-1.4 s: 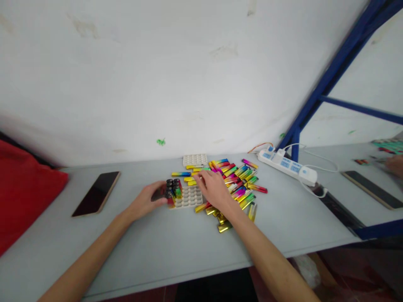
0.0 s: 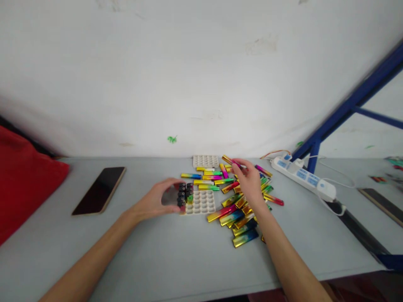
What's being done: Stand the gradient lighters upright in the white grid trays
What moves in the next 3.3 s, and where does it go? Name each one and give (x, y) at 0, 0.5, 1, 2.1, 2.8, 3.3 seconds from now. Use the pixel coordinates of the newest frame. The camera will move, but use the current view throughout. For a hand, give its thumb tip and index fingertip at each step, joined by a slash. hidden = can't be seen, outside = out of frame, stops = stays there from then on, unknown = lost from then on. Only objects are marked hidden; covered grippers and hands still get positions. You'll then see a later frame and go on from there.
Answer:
magenta-gold gradient lighter: (230, 162) (221, 177) hidden (204, 194) (195, 200) (195, 200)
left hand: (182, 209)/(186, 185) (185, 219)/(184, 194) (182, 219)/(183, 193) (190, 215)/(188, 197) stops
right hand: (233, 163)/(232, 161) (221, 168)/(218, 169) unknown

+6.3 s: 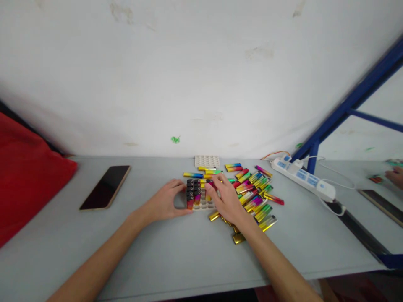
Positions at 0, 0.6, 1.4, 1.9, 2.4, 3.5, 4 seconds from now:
magenta-gold gradient lighter: (209, 190) (198, 200) (195, 203) stops
green-gold gradient lighter: hidden hidden (247, 176) (242, 175) (224, 179) hidden (204, 184)
right hand: (205, 183)/(208, 192) (194, 206)/(204, 206) (242, 176)/(247, 170) (240, 171)/(244, 163) (220, 171)/(217, 171) unknown

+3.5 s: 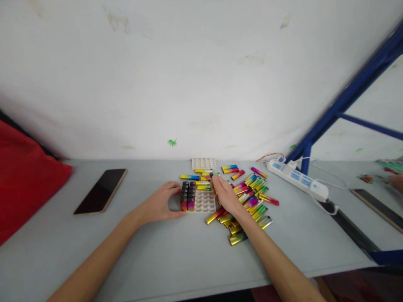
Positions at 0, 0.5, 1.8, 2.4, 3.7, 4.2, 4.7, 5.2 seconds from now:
gold metallic lighter: (203, 171) (203, 171) (203, 171) (202, 171) (216, 185) (216, 182) (214, 183) (211, 185)

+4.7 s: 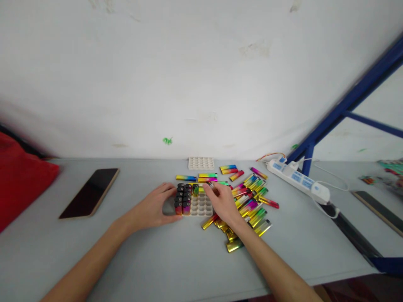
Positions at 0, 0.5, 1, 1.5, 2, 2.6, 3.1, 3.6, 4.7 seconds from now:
gold metallic lighter: (211, 186) (208, 188) (199, 193) (195, 195) (195, 194) (195, 194) (195, 194) (195, 194) hidden
magenta-gold gradient lighter: (259, 173) (259, 173) (259, 173) (259, 173) (257, 172) (253, 165) (217, 183) hidden (199, 196)
right hand: (203, 184)/(214, 198) (203, 187)/(206, 195) (196, 196)/(199, 198) (190, 196)/(201, 200) (258, 167)/(255, 164) (250, 163)/(248, 165) (215, 170)/(216, 187) unknown

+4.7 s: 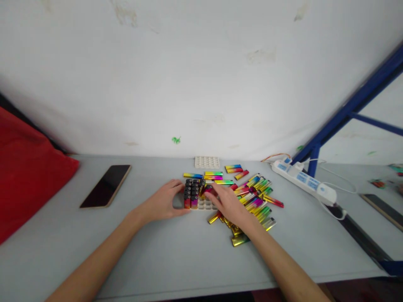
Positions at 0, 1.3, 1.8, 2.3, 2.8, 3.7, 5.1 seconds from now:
white grid tray: (203, 203) (205, 199) (204, 199) (205, 193) (206, 193) (200, 199) (208, 195)
green-gold gradient lighter: (213, 174) (224, 176) (243, 181) (245, 178) (240, 179) (205, 190) (205, 192)
red-gold gradient lighter: (241, 174) (241, 174) (241, 174) (241, 174) (241, 174) (241, 174) (229, 175)
left hand: (190, 210)/(188, 195) (190, 208)/(187, 195) (188, 208)/(186, 193) (191, 203)/(185, 192) (194, 203)/(187, 190) (195, 205)/(190, 188) (198, 205)/(189, 192)
right hand: (204, 193)/(207, 197) (228, 180)/(229, 177) (240, 164)/(235, 175) (235, 169)/(240, 184) (231, 173)/(234, 184) (200, 192)/(206, 190) (230, 179)/(230, 174)

